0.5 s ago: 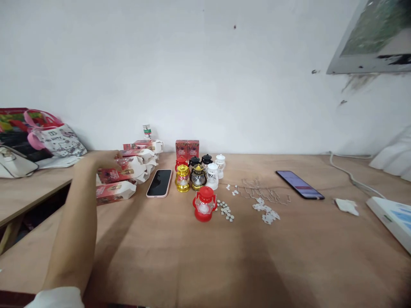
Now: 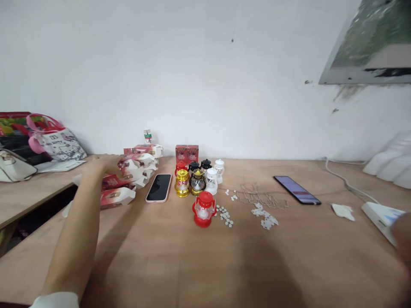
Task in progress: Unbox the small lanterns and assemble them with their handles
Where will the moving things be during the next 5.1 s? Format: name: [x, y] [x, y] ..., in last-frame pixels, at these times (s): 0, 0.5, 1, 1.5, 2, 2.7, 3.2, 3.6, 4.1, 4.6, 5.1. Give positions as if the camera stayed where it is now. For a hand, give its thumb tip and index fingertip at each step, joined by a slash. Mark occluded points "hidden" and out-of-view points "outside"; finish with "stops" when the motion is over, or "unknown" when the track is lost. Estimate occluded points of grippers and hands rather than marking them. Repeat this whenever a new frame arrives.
red and white cardboard box: [125, 169] [199, 148] [205, 145] [200, 134] [206, 131] [207, 135] [197, 157] [201, 152] [194, 151] [195, 151] [202, 153]
left hand: [131, 170]/[119, 159] [189, 159]/[195, 138] [200, 157]/[206, 131] [211, 152]/[209, 130] [205, 150]/[206, 133] [210, 147]/[206, 122] [208, 171]/[216, 135] [209, 156]/[212, 140] [217, 170]/[214, 146] [219, 173]/[215, 148] [222, 175]/[220, 135]

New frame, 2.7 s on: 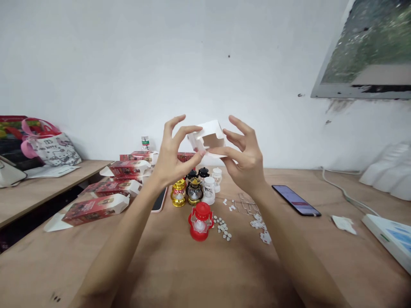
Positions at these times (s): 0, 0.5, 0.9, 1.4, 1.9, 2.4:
red and white cardboard box: [205, 144] [195, 167] [199, 161] [192, 160] [193, 160] [200, 163]
left hand: [208, 156]/[205, 131] [206, 182]/[215, 145] [207, 165]/[210, 149] [216, 180]/[212, 156] [217, 183]/[213, 157] [221, 187]/[218, 145]
right hand: [217, 155]/[205, 150] [217, 165]/[210, 168] [225, 156]/[216, 160] [208, 158]/[217, 155] [209, 158]/[217, 152] [208, 154]/[203, 145]

